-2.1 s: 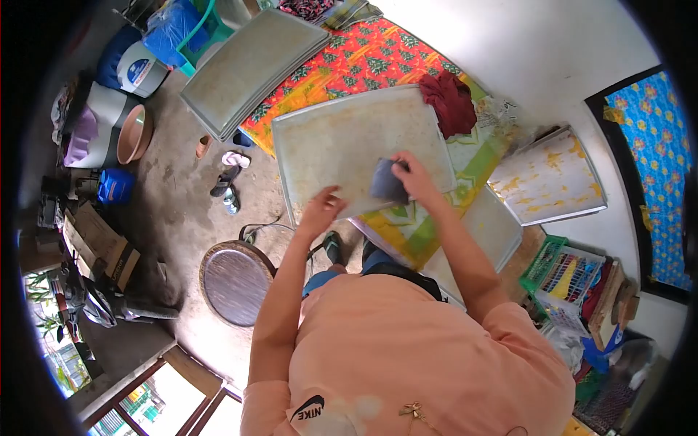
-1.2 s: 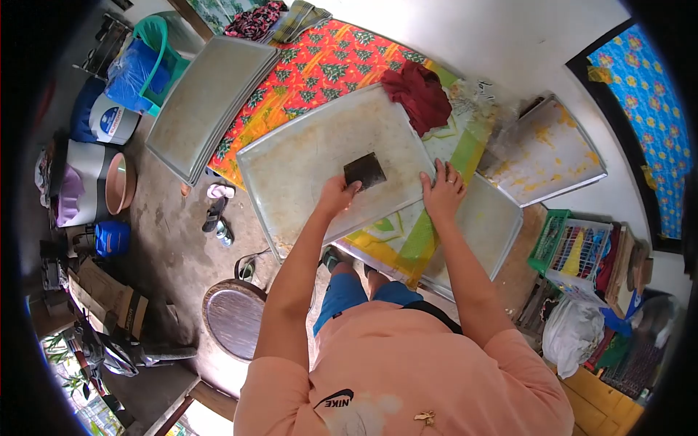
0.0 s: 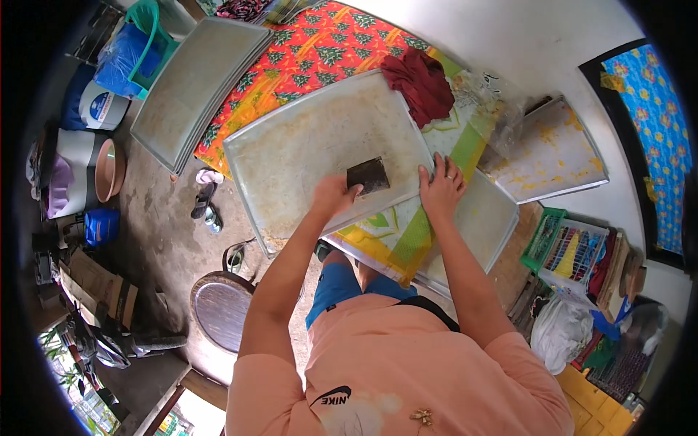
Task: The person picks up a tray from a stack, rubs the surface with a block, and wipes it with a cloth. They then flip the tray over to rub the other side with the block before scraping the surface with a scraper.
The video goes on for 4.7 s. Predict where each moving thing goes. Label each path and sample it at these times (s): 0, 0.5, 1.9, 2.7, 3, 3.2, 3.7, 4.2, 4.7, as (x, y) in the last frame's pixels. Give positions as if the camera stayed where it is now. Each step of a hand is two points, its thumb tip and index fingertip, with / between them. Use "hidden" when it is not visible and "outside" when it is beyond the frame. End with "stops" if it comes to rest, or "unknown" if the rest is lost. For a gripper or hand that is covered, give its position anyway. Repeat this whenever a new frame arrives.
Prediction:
dark rectangular scraper: (368, 177) (363, 166) (378, 163) (391, 163) (394, 157) (397, 156) (402, 159) (343, 179) (341, 183)
left hand: (359, 188)/(349, 189) (359, 179)/(350, 178) (374, 176)/(362, 182) (384, 175)/(371, 179) (386, 171)/(375, 174) (392, 167)/(379, 172) (394, 171)/(382, 171) (334, 193)/(325, 192) (336, 197)/(324, 204)

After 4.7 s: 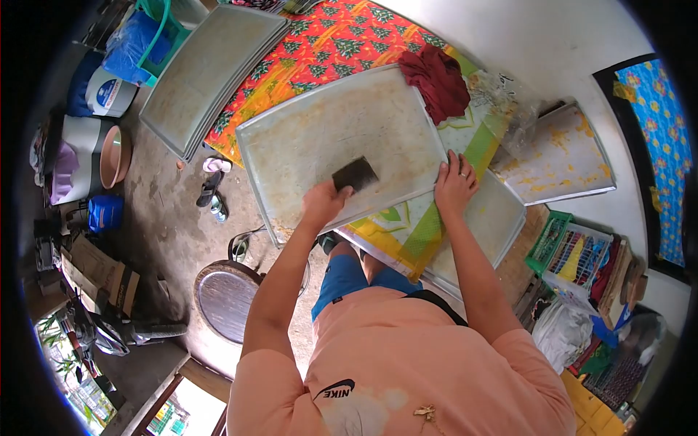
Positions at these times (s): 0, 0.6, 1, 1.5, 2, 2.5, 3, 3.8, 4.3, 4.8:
dark rectangular scraper: (356, 175) (358, 174) (369, 177) (367, 168) (324, 174) (319, 185) (320, 187) (327, 141) stops
left hand: (350, 189)/(337, 195) (354, 190)/(342, 193) (360, 191)/(348, 193) (360, 183)/(346, 186) (316, 189)/(308, 193) (316, 198)/(304, 206) (314, 200)/(301, 207) (321, 155)/(312, 157) (324, 154)/(316, 157) (327, 155)/(316, 162)

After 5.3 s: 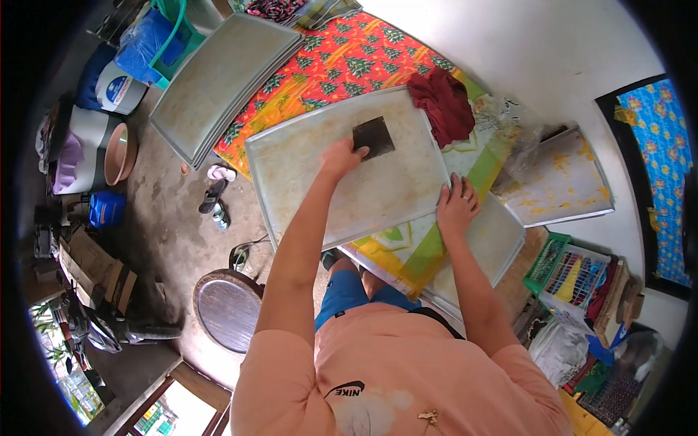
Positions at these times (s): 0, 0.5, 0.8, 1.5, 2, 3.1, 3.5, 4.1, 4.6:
dark rectangular scraper: (373, 138) (380, 128) (377, 111) (382, 101) (389, 99) (287, 134) (291, 133) (302, 125) (304, 120)
left hand: (366, 150)/(352, 151) (374, 139)/(360, 141) (374, 121)/(360, 123) (378, 113)/(365, 114) (387, 112)/(372, 115) (292, 144)/(289, 142) (289, 145)/(280, 151) (299, 137)/(289, 145) (304, 134)/(293, 139)

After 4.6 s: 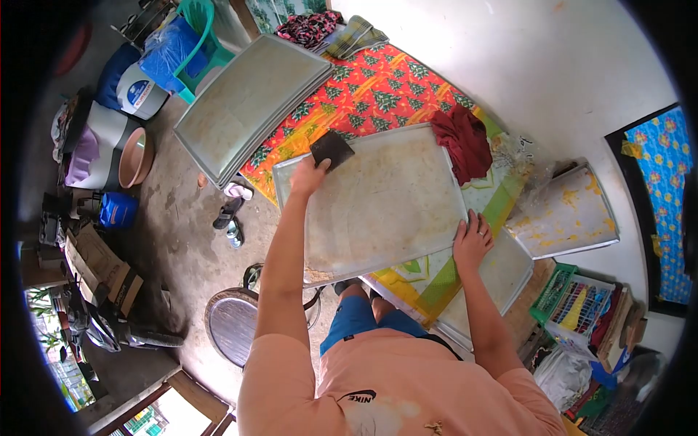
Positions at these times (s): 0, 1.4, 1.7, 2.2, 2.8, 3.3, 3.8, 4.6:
dark rectangular scraper: (332, 150) (352, 167) (353, 165) (361, 171) (353, 156) (352, 147) (357, 150) (362, 146)
left hand: (331, 164)/(319, 168) (345, 177)/(334, 180) (348, 178)/(337, 180) (353, 180)/(340, 185) (350, 170)/(339, 174) (351, 160)/(341, 162) (352, 161)/(342, 164) (358, 159)/(351, 159)

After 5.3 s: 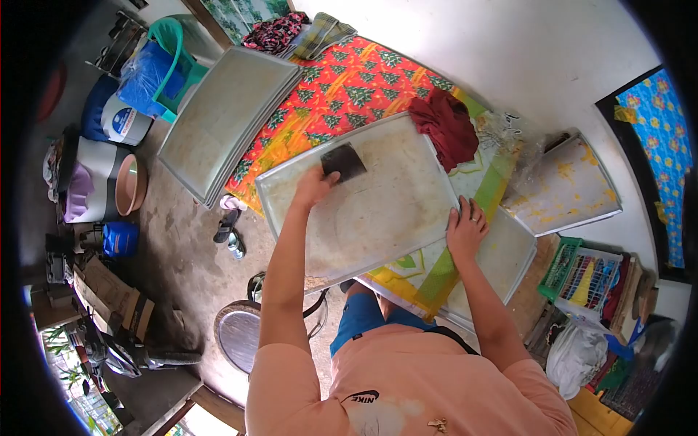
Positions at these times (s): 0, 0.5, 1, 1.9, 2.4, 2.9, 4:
dark rectangular scraper: (344, 163) (288, 186) (294, 193) (289, 179) (294, 175) (302, 177) (295, 179)
left hand: (338, 179)/(329, 182) (292, 196)/(289, 193) (291, 205)/(285, 206) (292, 192)/(285, 192) (294, 187)/(286, 190) (298, 183)/(293, 187) (295, 188)/(289, 192)

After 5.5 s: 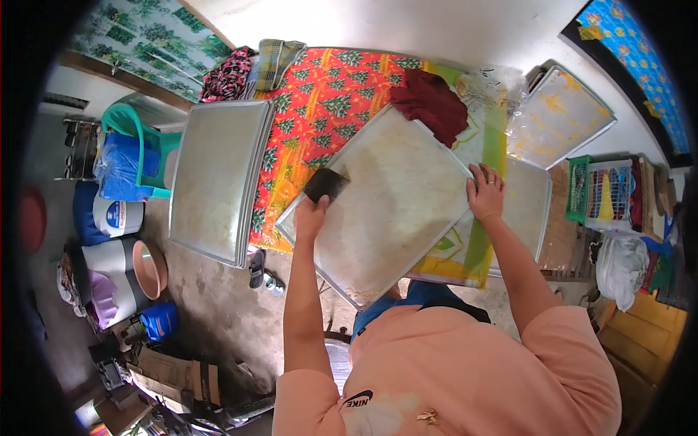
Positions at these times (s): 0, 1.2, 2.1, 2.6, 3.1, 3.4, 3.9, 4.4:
dark rectangular scraper: (326, 186) (374, 234) (376, 245) (372, 243) (379, 250) (374, 247) (372, 232) (393, 235)
left hand: (326, 199)/(318, 199) (369, 245)/(361, 247) (372, 258)/(362, 258) (369, 255)/(361, 256) (377, 261)/(367, 260) (374, 258)/(365, 258) (380, 241)/(378, 238) (403, 246)/(402, 241)
right hand: (471, 182)/(473, 167) (472, 181)/(475, 167) (438, 223)/(439, 202) (439, 223)/(441, 202) (439, 222)/(439, 203) (439, 221)/(439, 202) (433, 223)/(437, 199) (403, 226)/(411, 204)

